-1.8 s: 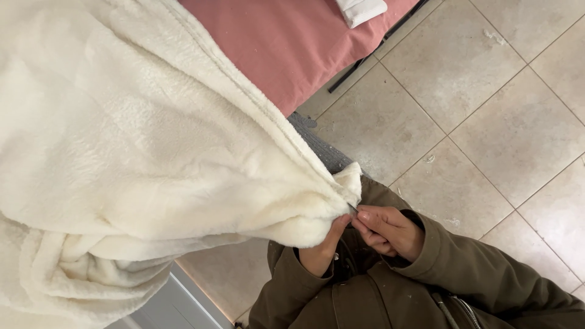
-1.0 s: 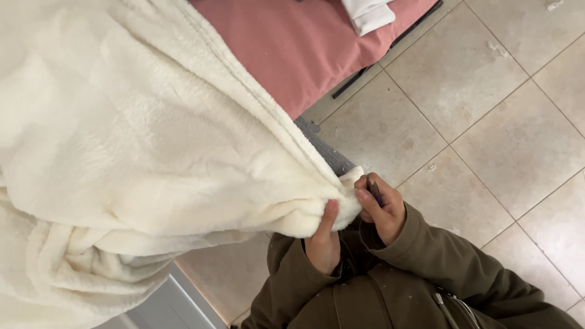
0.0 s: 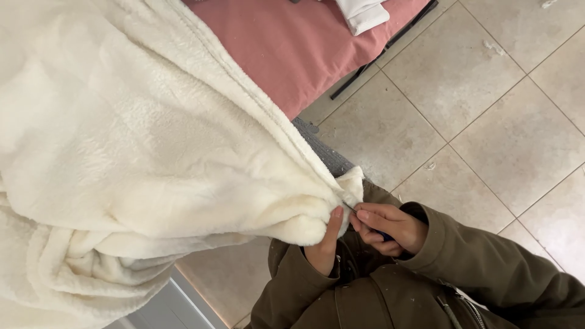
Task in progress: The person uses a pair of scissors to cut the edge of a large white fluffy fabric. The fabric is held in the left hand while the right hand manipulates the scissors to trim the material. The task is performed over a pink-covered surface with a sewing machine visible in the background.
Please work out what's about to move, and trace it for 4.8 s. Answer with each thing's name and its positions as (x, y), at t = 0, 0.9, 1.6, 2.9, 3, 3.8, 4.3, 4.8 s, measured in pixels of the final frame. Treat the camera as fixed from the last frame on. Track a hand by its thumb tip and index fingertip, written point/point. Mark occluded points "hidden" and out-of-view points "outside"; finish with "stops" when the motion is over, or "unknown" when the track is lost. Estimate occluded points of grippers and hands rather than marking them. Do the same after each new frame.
large white fluffy fabric: (142, 151) (140, 156) (137, 156) (134, 160) (135, 160) (137, 154) (136, 156) (133, 158)
small blue-handled scissors: (361, 217) (358, 207) (353, 185) (354, 180) (354, 179) (356, 208) (355, 204) (356, 203)
left hand: (340, 212)/(345, 207) (348, 218)/(351, 211) (339, 207)/(344, 190) (324, 192)/(322, 176) (323, 193)/(322, 176) (331, 202)/(335, 195) (337, 205)/(340, 197) (334, 205)/(335, 193)
right hand: (364, 213)/(359, 228) (360, 209)/(363, 224) (336, 190)/(339, 181) (342, 186)/(341, 185) (343, 182)/(342, 185) (362, 210)/(353, 220) (357, 203)/(354, 217) (361, 204)/(359, 218)

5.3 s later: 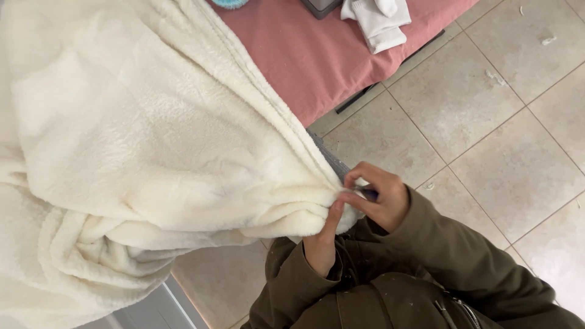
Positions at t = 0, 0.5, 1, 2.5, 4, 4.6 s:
small blue-handled scissors: (366, 192) (369, 176) (355, 185) (356, 203) (355, 170) (355, 200)
left hand: (340, 203)/(344, 189) (329, 202)/(326, 183) (328, 192)/(323, 174) (330, 198)/(333, 188) (331, 192)/(323, 171) (331, 189)/(325, 174)
right hand: (345, 198)/(348, 184) (356, 178)/(353, 180) (340, 189)/(339, 182) (351, 210)/(349, 203) (344, 176)/(345, 176) (353, 208)/(350, 205)

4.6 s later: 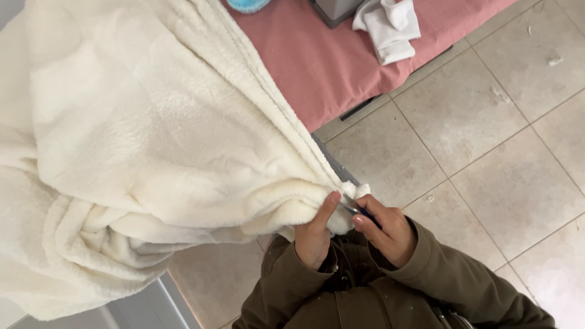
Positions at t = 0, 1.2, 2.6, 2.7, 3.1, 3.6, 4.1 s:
large white fluffy fabric: (157, 146) (157, 150) (150, 156) (150, 158) (151, 154) (155, 147) (157, 151)
small blue-handled scissors: (359, 209) (358, 205) (365, 170) (365, 174) (367, 180) (358, 201) (355, 198)
left hand: (336, 197)/(330, 182) (334, 203)/(333, 193) (322, 193)/(315, 176) (322, 192)/(320, 175) (331, 194)/(329, 179) (335, 200)/(339, 193) (337, 203)/(337, 192)
right hand: (357, 217)/(354, 214) (359, 209)/(355, 218) (357, 176)/(351, 180) (355, 177)/(350, 179) (353, 181)/(351, 183) (355, 204)/(352, 208) (354, 200)/(354, 212)

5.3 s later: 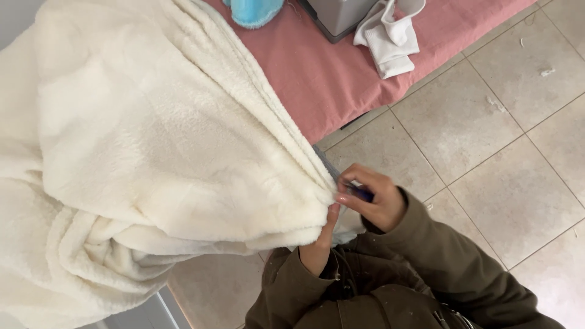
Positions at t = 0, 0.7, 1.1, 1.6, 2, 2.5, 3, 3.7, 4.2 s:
large white fluffy fabric: (159, 154) (149, 165) (142, 171) (144, 163) (150, 163) (150, 163) (148, 162) (150, 164) (155, 163)
small blue-handled scissors: (357, 191) (362, 184) (357, 187) (344, 201) (345, 199) (345, 200) (353, 196) (358, 188) (373, 198)
left hand: (338, 208)/(334, 190) (324, 192)/(320, 177) (322, 197)/(320, 184) (326, 202)/(326, 189) (328, 202)/(327, 190) (325, 202)/(329, 191) (325, 198)/(330, 189) (325, 202)/(325, 184) (336, 211)/(336, 194)
right hand: (342, 199)/(343, 185) (347, 187)/(347, 186) (343, 189)/(344, 187) (342, 204)/(340, 210) (345, 199)/(347, 216) (346, 198)/(346, 215) (354, 196)/(350, 207) (345, 188)/(345, 187) (358, 200)/(359, 198)

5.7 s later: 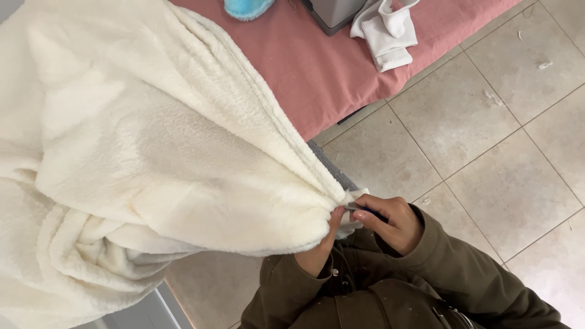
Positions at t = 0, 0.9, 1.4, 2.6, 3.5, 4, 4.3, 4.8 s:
small blue-handled scissors: (362, 209) (362, 209) (359, 206) (364, 194) (361, 211) (358, 203) (362, 211) (359, 206)
left hand: (335, 220)/(339, 203) (331, 219)/(337, 201) (343, 214)/(344, 205) (329, 199)/(328, 184) (335, 214)/(338, 198) (340, 211)/(341, 198) (332, 215)/(335, 200) (337, 213)/(339, 204)
right hand: (358, 214)/(353, 211) (360, 218)/(357, 217) (359, 207)/(358, 219) (350, 197)/(350, 193) (351, 216)/(353, 204) (350, 211)/(354, 212) (356, 218)/(355, 216) (350, 214)/(350, 209)

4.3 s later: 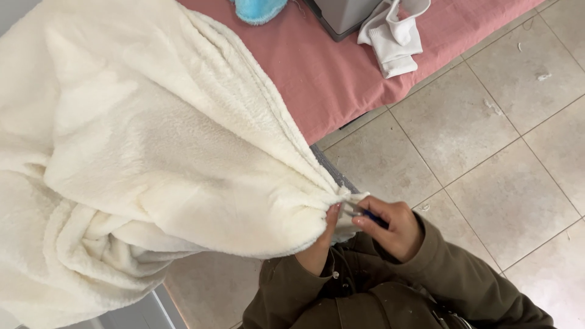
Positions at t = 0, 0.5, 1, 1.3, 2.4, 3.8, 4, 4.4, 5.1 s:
small blue-handled scissors: (363, 212) (360, 208) (358, 208) (357, 208) (359, 194) (360, 208) (358, 207) (358, 204) (356, 191)
left hand: (333, 215)/(336, 201) (339, 214)/(340, 205) (341, 214)/(340, 201) (341, 214)/(338, 200) (335, 202)/(331, 186) (334, 209)/(338, 198) (334, 209)/(337, 198) (339, 210)/(339, 198) (341, 208)/(340, 193)
right hand: (357, 219)/(356, 218) (351, 215)/(351, 210) (350, 215)/(351, 218) (352, 209)/(352, 222) (344, 200)/(345, 195) (351, 215)/(352, 205) (350, 213)/(352, 204) (349, 208)/(351, 207) (338, 208)/(343, 186)

